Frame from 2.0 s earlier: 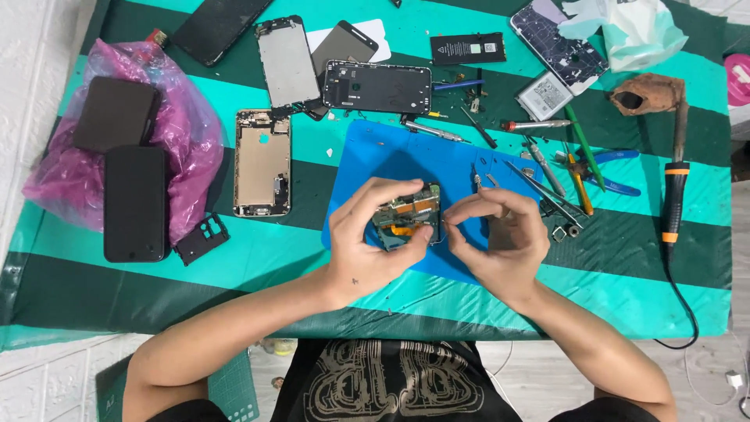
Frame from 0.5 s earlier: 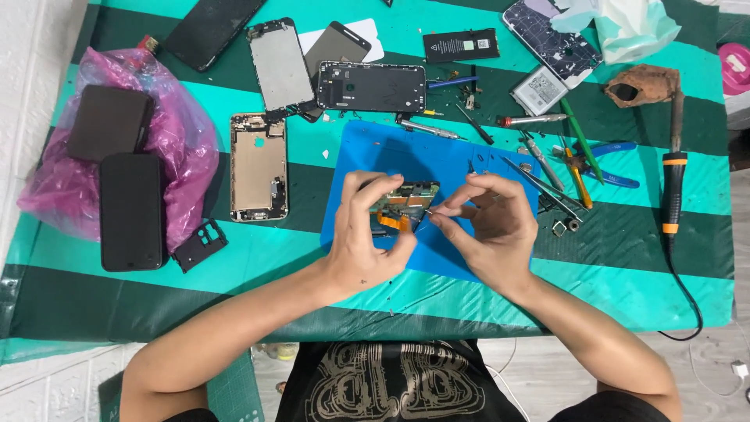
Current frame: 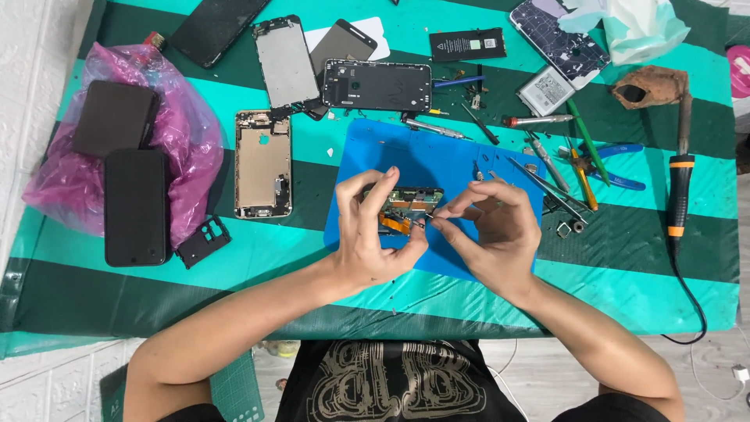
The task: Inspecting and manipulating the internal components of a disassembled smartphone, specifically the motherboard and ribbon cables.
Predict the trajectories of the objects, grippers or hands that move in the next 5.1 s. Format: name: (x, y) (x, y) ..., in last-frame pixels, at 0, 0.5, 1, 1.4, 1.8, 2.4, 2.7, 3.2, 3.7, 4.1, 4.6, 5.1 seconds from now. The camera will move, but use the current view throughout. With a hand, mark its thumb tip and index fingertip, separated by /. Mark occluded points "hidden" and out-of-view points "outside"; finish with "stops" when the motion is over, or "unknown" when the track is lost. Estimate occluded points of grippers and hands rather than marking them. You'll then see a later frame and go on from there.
opened smartphone chassis with motherboard and ribbon cables: (405, 211) (406, 213) (406, 215) (406, 216) (406, 217) (406, 222) (410, 227) (413, 233) (416, 229) (406, 218) (401, 209) (400, 205)
left hand: (414, 221)/(399, 176) (418, 222)/(398, 184) (420, 221)/(400, 187) (418, 221)/(402, 194) (418, 221)/(404, 201) (417, 221)/(403, 211) (416, 224)/(406, 217) (418, 229)/(414, 227) (418, 240)/(415, 218) (412, 230)/(403, 199) (406, 212)/(400, 179) (411, 210)/(404, 188)
right hand: (437, 224)/(472, 184) (438, 226)/(472, 187) (437, 228)/(471, 192) (436, 229)/(472, 193) (436, 231)/(473, 194) (431, 232)/(466, 185) (431, 234)/(462, 187) (431, 235)/(462, 189) (433, 231)/(464, 203) (431, 234)/(461, 204) (430, 238)/(447, 193) (429, 232)/(454, 185)

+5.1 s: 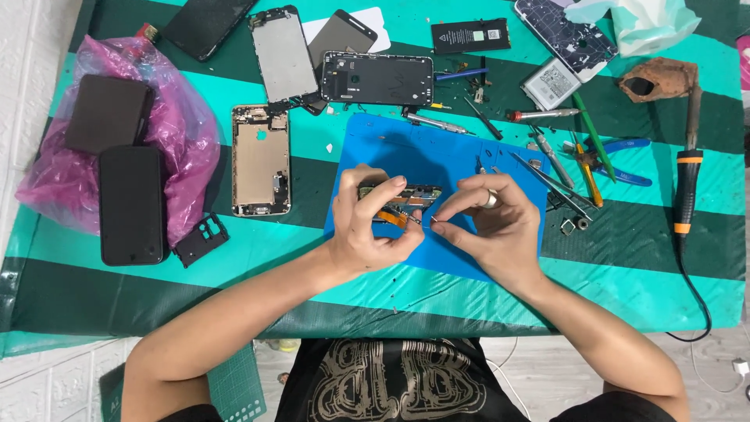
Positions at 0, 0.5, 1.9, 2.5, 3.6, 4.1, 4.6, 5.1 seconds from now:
opened smartphone chassis with motherboard and ribbon cables: (401, 204) (404, 206) (407, 212) stops
left hand: (412, 208)/(405, 186) (417, 212)/(410, 189) (421, 212)/(414, 195) (421, 212)/(413, 197) (422, 213)/(413, 201) (422, 209)/(410, 196) (425, 214)/(413, 202) (428, 214)/(412, 204)
right hand: (431, 230)/(456, 182) (431, 226)/(458, 180) (431, 226)/(473, 175) (431, 226)/(472, 175) (431, 228)/(470, 180) (430, 223)/(457, 190) (433, 223)/(455, 196) (435, 227)/(455, 199)

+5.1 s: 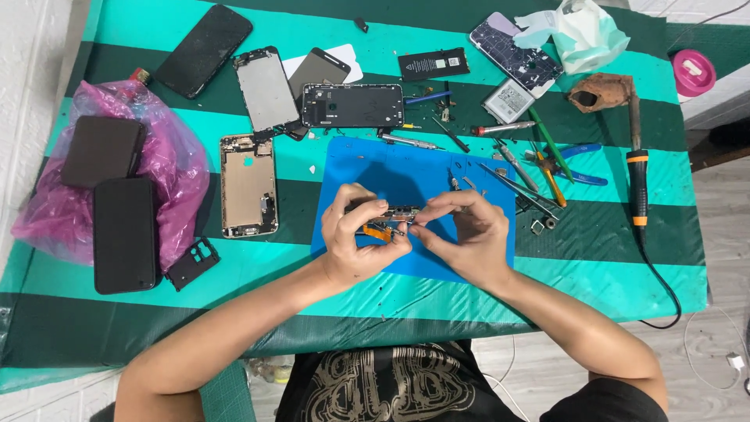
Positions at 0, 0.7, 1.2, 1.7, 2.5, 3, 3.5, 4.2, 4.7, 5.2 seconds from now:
opened smartphone chassis with motherboard and ribbon cables: (387, 222) (385, 220) (387, 220) (387, 221) (386, 220) (386, 220) (387, 221) (389, 220) (384, 215) (359, 184)
left hand: (402, 219)/(386, 208) (400, 219)/(385, 203) (404, 221)/(387, 207) (402, 220)/(386, 205) (402, 220)/(385, 204) (402, 220)/(386, 203) (404, 220)/(387, 205) (406, 221)/(390, 206) (398, 212)/(382, 192) (363, 174)/(315, 136)
right hand: (412, 231)/(426, 204) (409, 227)/(432, 189) (411, 227)/(434, 190) (412, 229)/(436, 190) (413, 227)/(437, 192) (408, 227)/(433, 201) (409, 227)/(430, 197) (413, 226)/(436, 191) (410, 229)/(434, 185) (406, 239)/(401, 200)

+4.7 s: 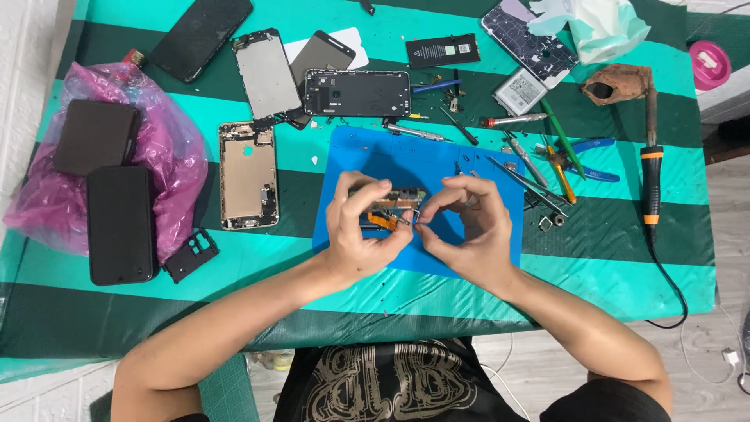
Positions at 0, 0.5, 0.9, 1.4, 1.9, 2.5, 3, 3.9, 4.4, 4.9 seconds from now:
opened smartphone chassis with motherboard and ribbon cables: (390, 211) (364, 177) (386, 178) (397, 203) (389, 213) stops
left hand: (405, 208)/(390, 187) (369, 167)/(319, 126) (340, 164)/(320, 132) (400, 209)/(413, 177) (406, 202)/(411, 201) (412, 205)/(412, 205) (411, 217)/(409, 214) (402, 203)/(405, 213) stops
right hand: (416, 226)/(444, 181) (411, 235)/(408, 194) (441, 198)/(432, 178) (450, 200)/(440, 186) (430, 212)/(422, 199) (422, 212)/(416, 202) (424, 209)/(418, 203) (428, 206)/(420, 202) (424, 206)/(417, 204) (422, 210)/(414, 206)

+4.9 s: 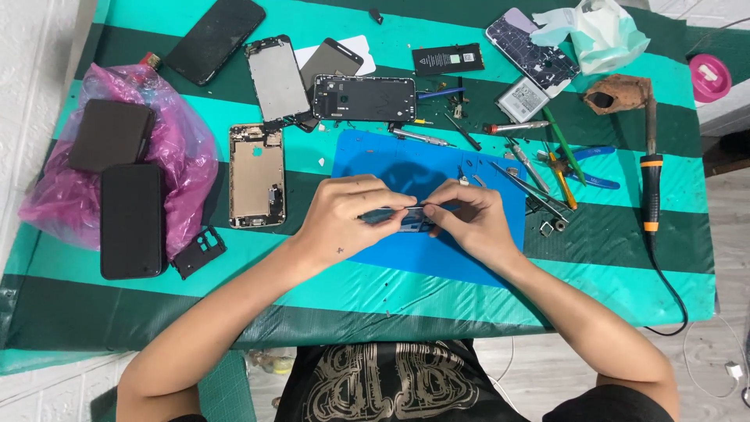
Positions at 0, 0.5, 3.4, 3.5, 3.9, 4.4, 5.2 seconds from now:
left hand: (405, 203)/(411, 207) (404, 222)/(406, 220) unknown
right hand: (426, 210)/(419, 206) (426, 209)/(419, 206) (437, 204)/(432, 203) (438, 204)/(434, 202) (434, 207)/(431, 204) (430, 209)/(424, 200) (426, 208)/(427, 199)

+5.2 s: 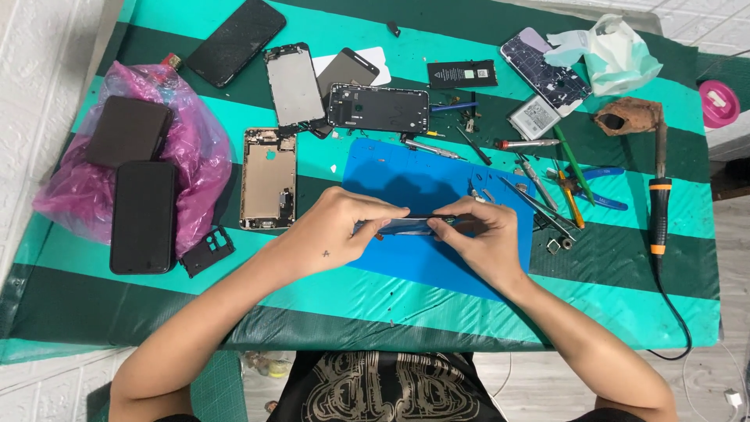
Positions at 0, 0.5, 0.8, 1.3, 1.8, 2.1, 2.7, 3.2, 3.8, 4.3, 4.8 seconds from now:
opened smartphone chassis with motherboard and ribbon cables: (408, 226) (410, 229) (413, 227) (414, 228) (412, 227) (408, 226) (402, 221) (399, 222) (397, 222) (383, 226) (383, 226)
left hand: (381, 219)/(408, 218) (394, 225)/(411, 223) (401, 218)/(412, 218) (407, 222)/(411, 222) (397, 215)/(410, 216) (380, 218)/(408, 217) (369, 202)/(407, 194) (375, 204)/(406, 190) (362, 189)/(394, 175) (395, 50)/(407, 33) (431, 66)/(429, 55)
right hand: (431, 222)/(432, 213) (427, 224)/(434, 214) (428, 221)/(429, 212) (426, 225)/(428, 217) (427, 219)/(428, 214) (428, 218)/(428, 212) (441, 211)/(433, 203) (442, 210)/(435, 199) (443, 204)/(435, 193) (346, 250)/(340, 188) (453, 112)/(473, 46)

